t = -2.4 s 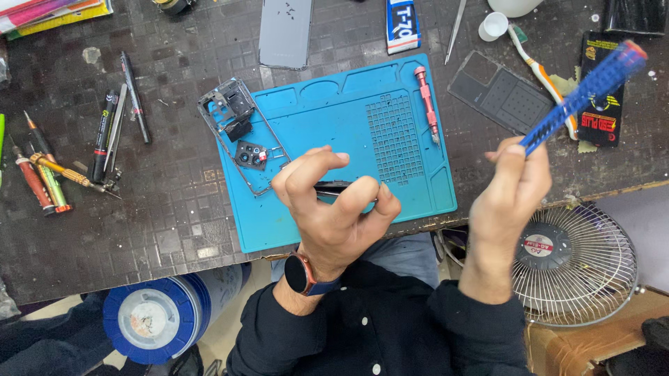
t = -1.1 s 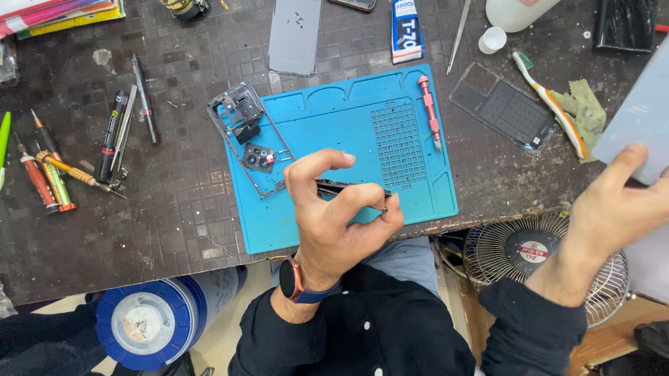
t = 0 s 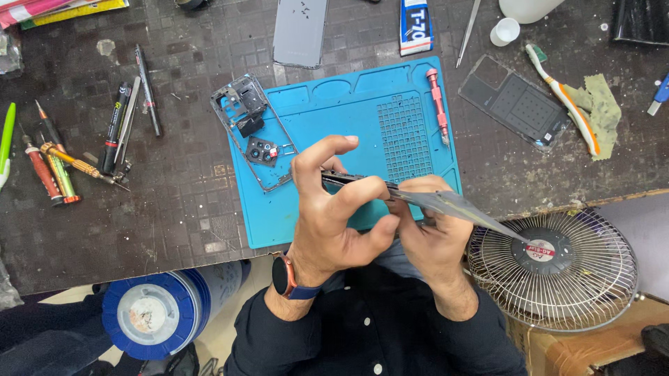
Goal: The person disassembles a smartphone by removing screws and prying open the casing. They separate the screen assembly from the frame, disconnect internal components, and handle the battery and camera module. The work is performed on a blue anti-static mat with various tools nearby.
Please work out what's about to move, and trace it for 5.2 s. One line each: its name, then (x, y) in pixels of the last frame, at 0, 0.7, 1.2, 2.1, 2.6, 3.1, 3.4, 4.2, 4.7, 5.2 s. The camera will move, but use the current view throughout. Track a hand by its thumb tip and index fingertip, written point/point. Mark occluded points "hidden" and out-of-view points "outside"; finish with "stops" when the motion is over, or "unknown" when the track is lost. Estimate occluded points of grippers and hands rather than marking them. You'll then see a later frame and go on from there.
plastic sheet with black printed front and pale back: (460, 209) (438, 185) (480, 220) (292, 216) (443, 230) (556, 173) (503, 175) (473, 171) (468, 173) (462, 159)
phone body with battery and circuit board: (358, 184) (356, 183) (355, 180) (355, 187) (361, 169) (395, 186) (365, 201) (335, 171) (338, 171) (343, 171)
black phone screen panel: (355, 187) (354, 186) (353, 188) (358, 186) (361, 184) (397, 190) (365, 206) (335, 172) (338, 172) (343, 172)
left hand: (392, 210)/(383, 186) (395, 196)/(375, 189) (403, 193)/(314, 171) (392, 190)/(336, 135) (413, 191)/(337, 155) (313, 194)/(312, 147) (257, 236)/(304, 166) (255, 144)/(323, 129) (270, 135)/(337, 136) (279, 130)/(348, 133)
right hand: (394, 201)/(402, 189) (388, 201)/(394, 191) (396, 195)/(408, 186) (354, 197)/(356, 182) (387, 175)/(399, 166) (480, 174)/(471, 161) (436, 184)/(429, 171) (410, 187)/(416, 182) (405, 192)/(413, 187) (402, 187)/(406, 182)

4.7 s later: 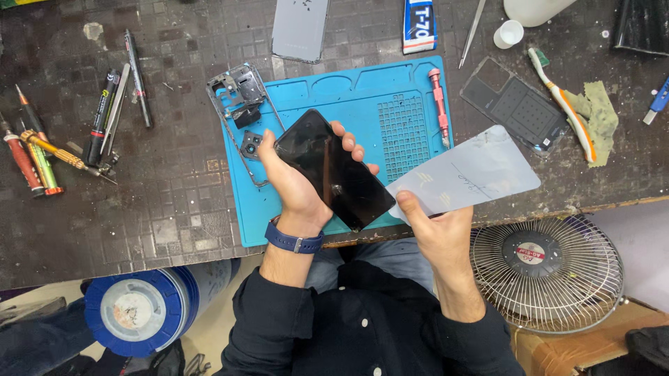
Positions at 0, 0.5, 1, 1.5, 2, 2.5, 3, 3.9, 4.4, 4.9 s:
plastic sheet with black printed front and pale back: (465, 175) (460, 162) (454, 161) (446, 146) (432, 115) (434, 109) (437, 138) (447, 152) (549, 125) (451, 233)
phone body with battery and circuit board: (334, 169) (339, 169) (340, 170) (345, 172) (357, 176) (360, 176) (341, 171) (336, 167) (386, 168) (417, 177)
black phone screen panel: (334, 170) (339, 170) (340, 171) (345, 173) (357, 176) (360, 177) (341, 171) (336, 171) (408, 180) (434, 191)
left hand: (266, 130)/(335, 134) (275, 125)/(345, 130) (281, 127)/(350, 134) (294, 126)/(361, 141) (304, 127)/(367, 133) (311, 129)/(363, 134) (281, 136)/(332, 124) (265, 149)/(297, 134) (274, 150)/(375, 160) (393, 217)/(422, 164)
right hand: (401, 193)/(409, 188) (398, 187)/(402, 182) (394, 185)/(398, 180) (390, 176)/(393, 172) (383, 157)/(380, 150) (379, 152)/(378, 147) (402, 183)/(395, 174) (390, 203)/(395, 194) (466, 170)/(482, 151) (428, 216)/(437, 183)

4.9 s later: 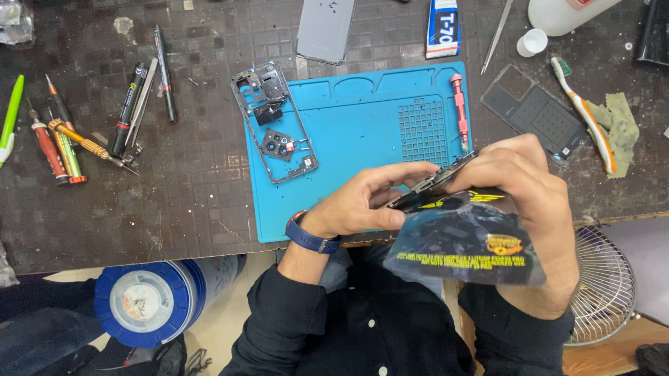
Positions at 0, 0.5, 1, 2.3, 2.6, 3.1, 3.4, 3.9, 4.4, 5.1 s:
plastic sheet with black printed front and pale back: (467, 238) (493, 305) (543, 292) (492, 84) stops
phone body with battery and circuit board: (431, 182) (368, 152) (384, 159) (342, 130) (347, 122) (373, 114) (374, 141) (395, 159) (401, 168) (368, 166)
black phone screen panel: (450, 196) (413, 218) (407, 214) (379, 163) (390, 167) (403, 161) (416, 178) (431, 177) (462, 177) (465, 162)
left hand: (407, 221)/(436, 169) (360, 157)/(395, 121) (376, 172)/(405, 137) (355, 157)/(371, 142) (360, 151)/(380, 149) (358, 140)/(399, 143) (357, 147)/(390, 121) (419, 180)/(401, 120) (426, 190)/(400, 123) (381, 172)/(392, 119)
right hand: (443, 220)/(454, 187) (470, 271)/(480, 233) (465, 239)/(472, 197) (379, 210)/(406, 182) (383, 214)/(392, 206) (400, 206)/(393, 184) (403, 214)/(400, 200) (406, 230)/(405, 195) (432, 236)/(427, 195) (436, 221)/(432, 188)

